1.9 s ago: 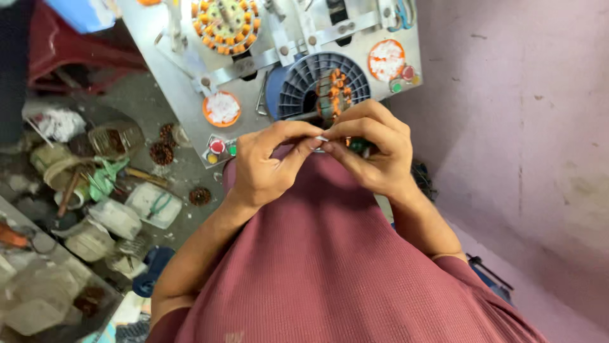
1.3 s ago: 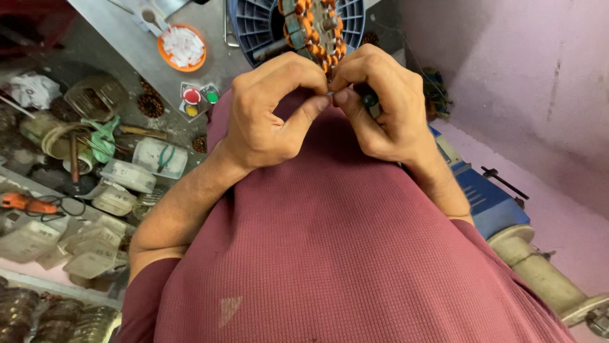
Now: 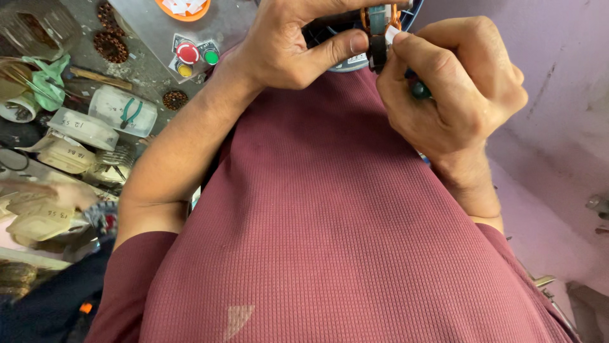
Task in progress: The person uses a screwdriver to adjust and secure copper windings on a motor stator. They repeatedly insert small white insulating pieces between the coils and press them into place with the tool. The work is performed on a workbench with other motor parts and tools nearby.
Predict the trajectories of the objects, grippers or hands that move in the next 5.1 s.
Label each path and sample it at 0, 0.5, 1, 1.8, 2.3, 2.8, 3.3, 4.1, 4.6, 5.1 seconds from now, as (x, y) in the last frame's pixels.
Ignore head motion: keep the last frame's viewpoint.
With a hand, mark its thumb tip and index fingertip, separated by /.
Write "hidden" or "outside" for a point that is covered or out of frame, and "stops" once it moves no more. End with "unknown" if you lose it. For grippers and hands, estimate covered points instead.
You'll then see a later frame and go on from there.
green-handled screwdriver: (419, 89) (444, 52) (446, 23) outside outside (426, 15) (470, 16) (410, 51) outside outside
copper-wound stator with shaft: (380, 27) (367, 31) (363, 31) (376, 17) (305, 26) (317, 16) outside outside outside outside
left hand: (369, 39)/(384, 4) (359, 27)/outside (363, 31)/outside (362, 31)/(365, 15) (327, 85)/outside (325, 74)/outside (336, 8)/outside (351, 1)/outside outside outside
right hand: (413, 48)/(405, 39) (417, 40)/(408, 29) (396, 38)/(396, 22) (407, 46)/(399, 4) outside (405, 24)/outside (430, 3)/(551, 2) (396, 23)/(459, 82) outside outside

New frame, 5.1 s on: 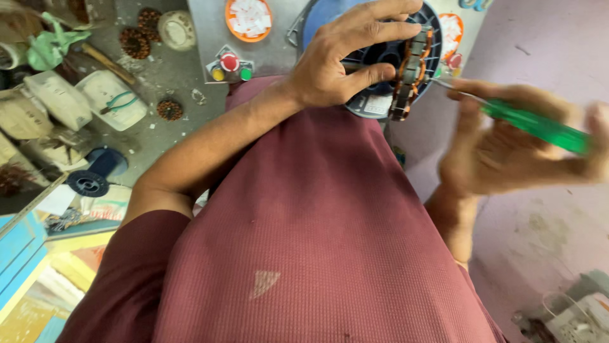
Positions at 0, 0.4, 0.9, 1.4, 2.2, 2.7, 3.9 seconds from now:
green-handled screwdriver: (509, 113) (545, 111) (523, 139) (435, 129) (443, 124) (435, 127) (465, 83)
copper-wound stator with shaft: (411, 73) (421, 67) (421, 67) (421, 67) (402, 71) (402, 77) (404, 87)
small white insulating piece: hidden (268, 3) outside (392, 113) (418, 90) (414, 89) hidden
left hand: (385, 70)/(399, 36) (271, 2)/outside outside (383, 117)/(393, 95) (384, 88)/(412, 42) (392, 93)/(420, 62) (393, 102)/(432, 64)
right hand: (486, 94)/(577, 113) (536, 102)/(555, 108) (549, 117)/(578, 95) (401, 108)/(412, 107) (421, 93)/(433, 94) (415, 91)/(426, 96) (417, 90)/(432, 78)

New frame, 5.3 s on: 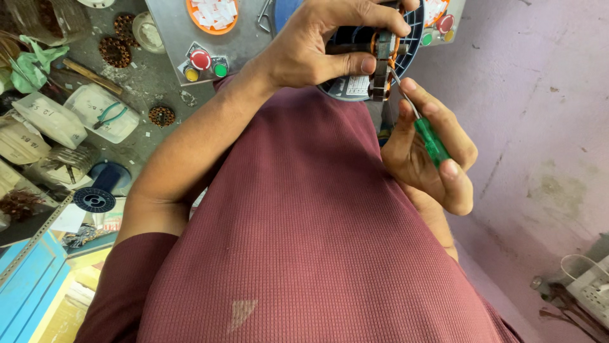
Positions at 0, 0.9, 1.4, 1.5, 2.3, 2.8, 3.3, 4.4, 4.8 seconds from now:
green-handled screwdriver: (424, 131) (459, 36) (560, 108) (542, 105) (398, 134) (405, 132) (417, 114) (413, 117) (440, 88)
copper-wound stator with shaft: (383, 59) (376, 60) (394, 57) (394, 57) (394, 57) (394, 57) (394, 57) (379, 65) (377, 71)
small white insulating piece: hidden hidden (236, 14) (235, 18) (362, 126) (370, 120) (389, 96) (391, 76) (391, 81)
left hand: (380, 73)/(397, 34) (375, 63)/(395, 30) (246, 16)/(240, 9) (241, 20)/(234, 8) (345, 125)/(348, 113) (365, 122)/(361, 113) (370, 104)/(370, 82) (378, 78)/(403, 53) (380, 83)/(406, 57)
right hand: (411, 100)/(454, 149) (415, 46)/outside (569, 94)/(581, 92) (543, 86)/(559, 85) (357, 134)/(375, 116) (371, 118)/(382, 110) (404, 97)/(418, 86) (397, 81)/(399, 82) (393, 81)/(400, 75)

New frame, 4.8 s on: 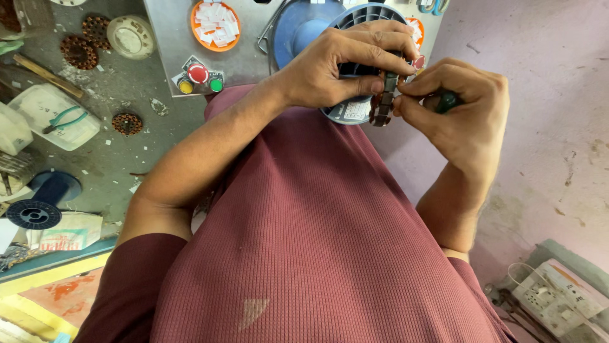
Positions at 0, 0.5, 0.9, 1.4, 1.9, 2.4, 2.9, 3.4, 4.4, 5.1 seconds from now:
green-handled screwdriver: (445, 102) (453, 93) (451, 93) (492, 78) (456, 118) (471, 97) (481, 63) (444, 101) (479, 98) (473, 101)
copper-wound stator with shaft: (387, 88) (393, 89) (393, 90) (397, 69) (394, 56) (388, 62) (391, 77) (387, 84) (400, 62) (400, 62)
left hand: (386, 95)/(413, 71) (383, 111)/(415, 72) (379, 106)/(410, 71) (391, 116)/(421, 33) (377, 66)/(401, 22) (374, 79)/(400, 39) (382, 83)/(403, 55) (381, 91)/(404, 63) (240, 20)/(235, 9) (225, 0)/outside
right hand: (399, 94)/(406, 89) (403, 92)/(417, 85) (397, 91)/(418, 82) (521, 77)/(544, 66) (430, 97)/(510, 129) (433, 78)/(541, 89) (457, 53)/(594, 23) (411, 89)/(477, 63) (487, 89)/(544, 58) (489, 84)/(538, 46)

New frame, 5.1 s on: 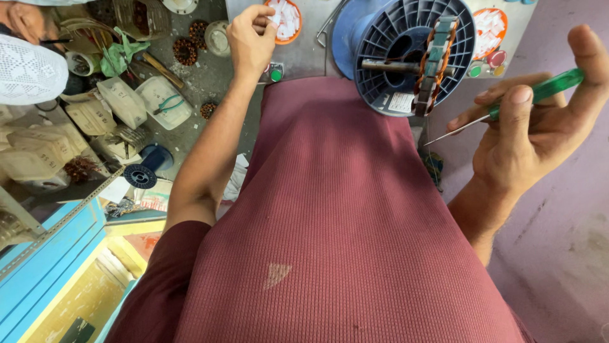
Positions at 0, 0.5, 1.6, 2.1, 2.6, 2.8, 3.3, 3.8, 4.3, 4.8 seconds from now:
green-handled screwdriver: (504, 111) (462, 112) (454, 128) (455, 125) (443, 112) (455, 92) (457, 74) (441, 99) (444, 79) (300, 98)
copper-wound stator with shaft: (435, 67) (435, 67) hidden hidden (419, 74) (411, 81) (401, 88) (395, 71) (392, 43) (276, 48)
small white insulating piece: (273, 19) hidden (426, 86) (433, 82) (419, 77) hidden hidden hidden hidden hidden
left hand: (275, 22)/(273, 10) (300, 48)/(301, 48) unknown
right hand: (520, 92)/(573, 57) (390, 116)/(398, 96) (434, 90)/(441, 85) (435, 88)/(445, 87) (436, 97)/(430, 92) (436, 92)/(431, 80) (409, 83)/(420, 73) (389, 110)/(418, 55) (395, 93)/(411, 43) (307, 52)/(281, 34)

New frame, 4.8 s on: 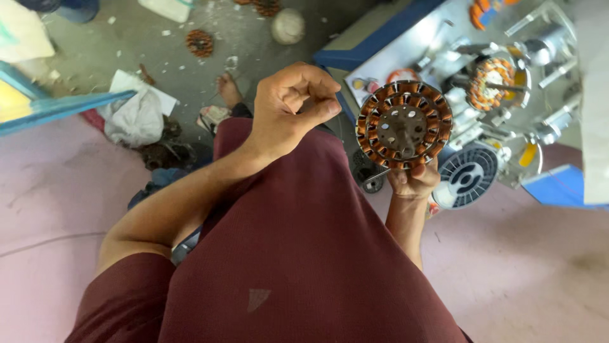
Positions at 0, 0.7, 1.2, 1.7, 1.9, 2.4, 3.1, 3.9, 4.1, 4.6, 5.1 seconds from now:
green-handled screwdriver: (383, 173) (351, 119) hidden hidden hidden (292, 73) (266, 117) (262, 127) (261, 129) (289, 122) (565, 225)
copper-wound stator with shaft: (403, 125) (312, 54) (344, 5) outside outside (236, 64) (237, 68) (230, 66) stops
copper-wound stator with shaft: (242, 25) (242, 25) (242, 25) (242, 25) (242, 25) (242, 25) (257, 51) (266, 66) (260, 60) (242, 104) (393, 93)
left hand: (338, 108)/(337, 92) (192, 110)/(171, 94) (154, 153)/(123, 130) (245, 89)/(233, 60) (323, 66)/(303, 23) (250, 97)/(247, 104) (239, 87)/(241, 93) (269, 64)/(268, 58) (260, 69)/(260, 60) (244, 112)/(244, 106) (424, 106)/(428, 106)
right hand: (421, 167)/(419, 130) (370, 102)/(365, 74) (382, 108)/(386, 49) (384, 107)/(390, 56) (373, 106)/(374, 61) (275, 83)/(277, 58) (260, 114)/(257, 111) (262, 119)/(258, 116) (257, 124)/(254, 120) (287, 120)/(284, 117) (534, 205)/(595, 200)

